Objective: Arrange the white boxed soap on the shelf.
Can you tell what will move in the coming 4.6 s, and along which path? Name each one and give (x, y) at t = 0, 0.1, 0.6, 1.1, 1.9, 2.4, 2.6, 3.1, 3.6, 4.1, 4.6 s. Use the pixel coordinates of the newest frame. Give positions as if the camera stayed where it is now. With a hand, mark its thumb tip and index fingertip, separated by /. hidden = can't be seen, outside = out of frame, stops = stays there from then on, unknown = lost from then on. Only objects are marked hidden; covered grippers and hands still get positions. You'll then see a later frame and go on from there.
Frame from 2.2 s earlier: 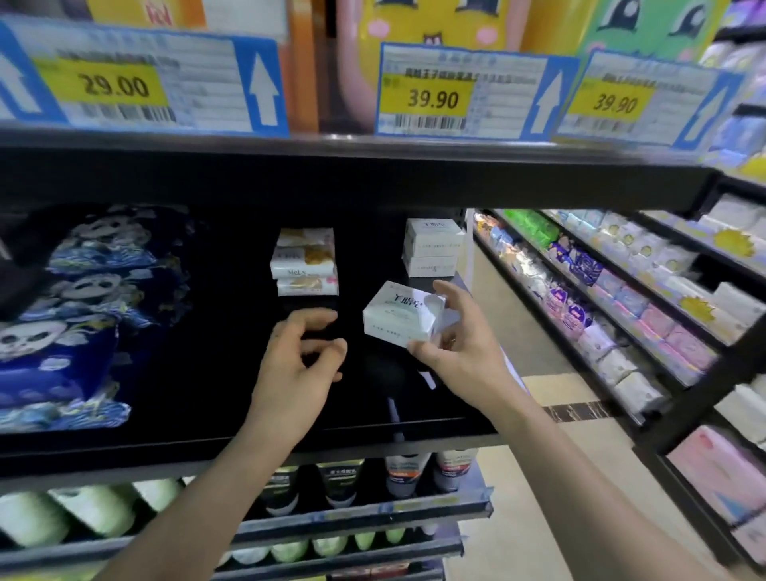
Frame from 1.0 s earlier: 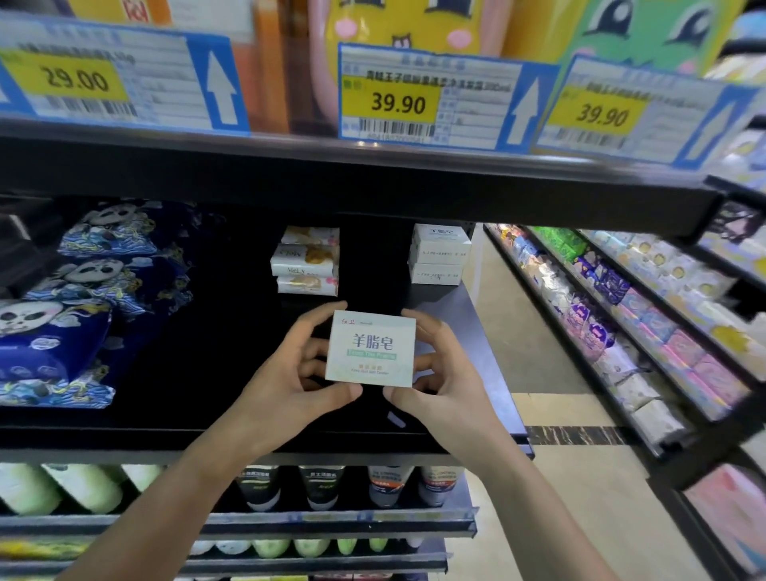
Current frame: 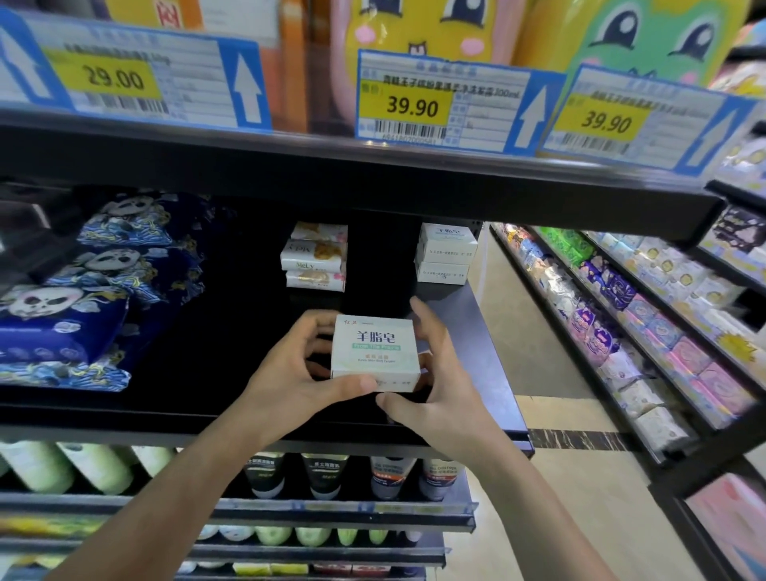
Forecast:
white soap box: (376, 352) (374, 349) (376, 348) (382, 334) (372, 339) (371, 342) (370, 341) (380, 335) (376, 344) (371, 334) (368, 339)
left hand: (374, 388)/(352, 325) (371, 380)/(350, 324) (362, 353)/(352, 312) (362, 352)/(358, 305) (357, 350)/(354, 332) (356, 347)/(353, 334) (358, 338)/(351, 324) (316, 372)/(345, 297) (358, 369)/(359, 304) (357, 358)/(355, 313) (354, 350)/(356, 333)
right hand: (381, 396)/(409, 305) (384, 394)/(408, 303) (388, 376)/(398, 327) (395, 366)/(395, 333) (381, 376)/(397, 321) (383, 390)/(407, 311) (381, 389)/(406, 317) (391, 366)/(406, 323) (402, 355)/(393, 332) (383, 381)/(410, 311) (383, 393)/(414, 304)

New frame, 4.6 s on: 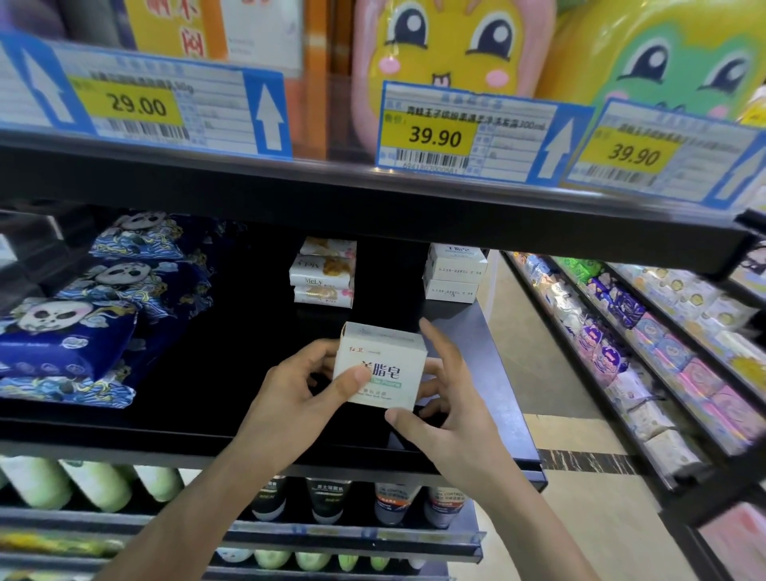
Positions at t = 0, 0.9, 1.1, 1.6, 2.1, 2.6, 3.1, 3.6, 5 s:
white soap box: (379, 367) (380, 345) (359, 330) (317, 331) stops
white soap box: (457, 262) (457, 262) (457, 262) (457, 262) (446, 262) (421, 282) (368, 371) (367, 377) (366, 378)
left hand: (362, 372)/(364, 354) (328, 336)/(331, 336) (302, 366)/(310, 369) (325, 381)/(329, 370) (325, 390)/(323, 377) (330, 383)/(325, 378) (355, 408)/(335, 328) (350, 422)/(342, 334) (348, 404)/(348, 356)
right hand: (390, 416)/(424, 326) (389, 370)/(412, 321) (373, 341)/(395, 294) (397, 300)/(400, 282) (463, 306)/(455, 254) (436, 308)/(435, 266) (391, 406)/(386, 338) (383, 422)/(398, 346) (390, 404)/(387, 362)

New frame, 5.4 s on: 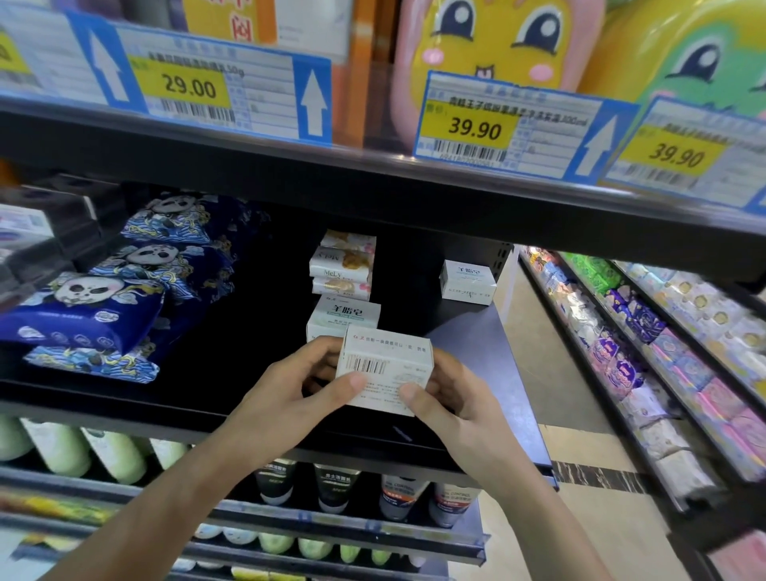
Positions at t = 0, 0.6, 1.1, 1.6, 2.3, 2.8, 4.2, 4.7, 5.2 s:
white soap box: (384, 369) (371, 371) (377, 370) (392, 361) (369, 364) (375, 370) (350, 294) stops
white soap box: (468, 283) (468, 283) (468, 283) (468, 283) (468, 283) (468, 283) (468, 283) (456, 278) (445, 300)
left hand: (359, 380)/(366, 352) (347, 362)/(357, 365) (350, 347)/(360, 344) (364, 402)/(354, 311) (353, 396)/(357, 343) (366, 387)/(365, 350) (339, 391)/(336, 383) stops
right hand: (405, 387)/(402, 353) (380, 420)/(414, 328) (388, 418)/(405, 350) (409, 390)/(408, 359) (395, 399)/(411, 329) (391, 426)/(418, 326) (362, 306)/(382, 264) (450, 305)/(458, 269) (446, 327)/(449, 296)

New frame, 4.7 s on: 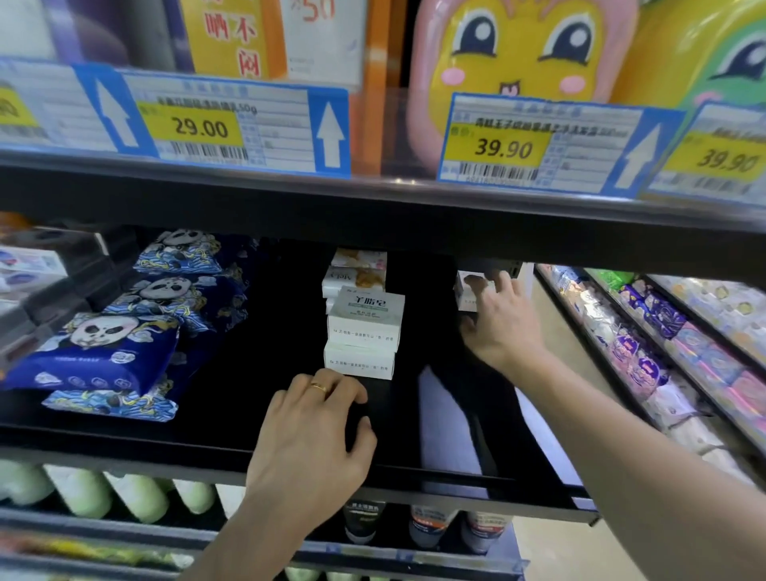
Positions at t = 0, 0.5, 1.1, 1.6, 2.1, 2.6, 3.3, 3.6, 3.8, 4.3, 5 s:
white soap box: (473, 290) (463, 314) (435, 399) (412, 425) (407, 422) (403, 415) (394, 416) stops
left hand: (363, 423)/(358, 408) (363, 421)/(358, 407) (396, 448)/(373, 352) (386, 461)/(376, 381) (382, 467)/(374, 379) (384, 451)/(372, 379) (385, 465)/(381, 375) (379, 441)/(383, 388) (386, 431)/(386, 386) (386, 421)/(388, 395) (390, 457)/(371, 363)
right hand: (468, 318)/(474, 280) (465, 341)/(466, 309) (448, 444)/(460, 352) (425, 462)/(442, 384) (424, 464)/(433, 384) (427, 467)/(446, 365) (415, 444)/(415, 397) (427, 429)/(418, 404) (412, 468)/(434, 374) (413, 464)/(431, 377) (415, 460)/(428, 384)

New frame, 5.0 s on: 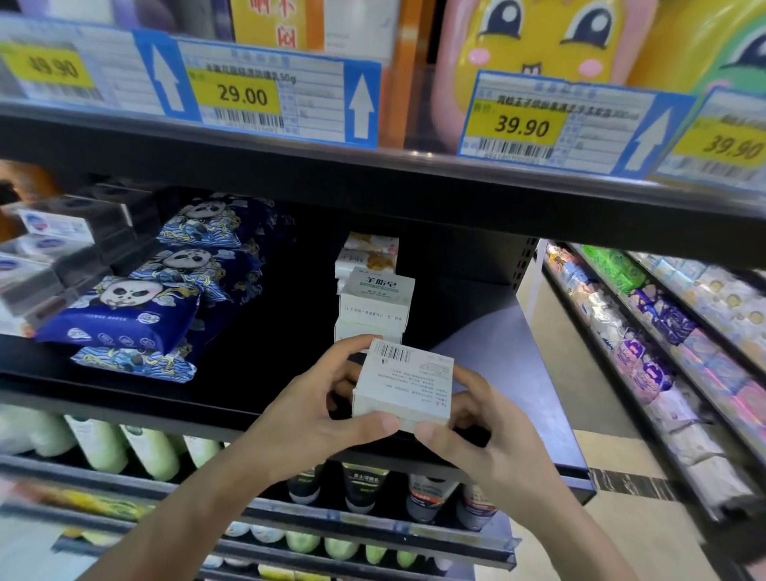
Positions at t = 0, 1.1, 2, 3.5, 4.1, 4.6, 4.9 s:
white soap box: (363, 332) (363, 332) (363, 332) (363, 332) (363, 332) (377, 338) (404, 338)
white soap box: (376, 298) (376, 298) (376, 298) (376, 298) (376, 298) (381, 299) (431, 296)
white soap box: (403, 385) (400, 391) (403, 381) (472, 348) (490, 283) (497, 280) (497, 280)
left hand: (396, 425)/(381, 339) (389, 394)/(382, 366) (386, 401)/(387, 361) (377, 365)/(383, 329) (382, 333)/(394, 285) (373, 344)/(346, 290) (391, 353)/(376, 306)
right hand: (419, 430)/(435, 361) (427, 427)/(434, 374) (441, 402)/(428, 383) (477, 384)/(495, 321) (501, 294)/(503, 270) (388, 305)/(392, 268) (429, 315)/(433, 279)

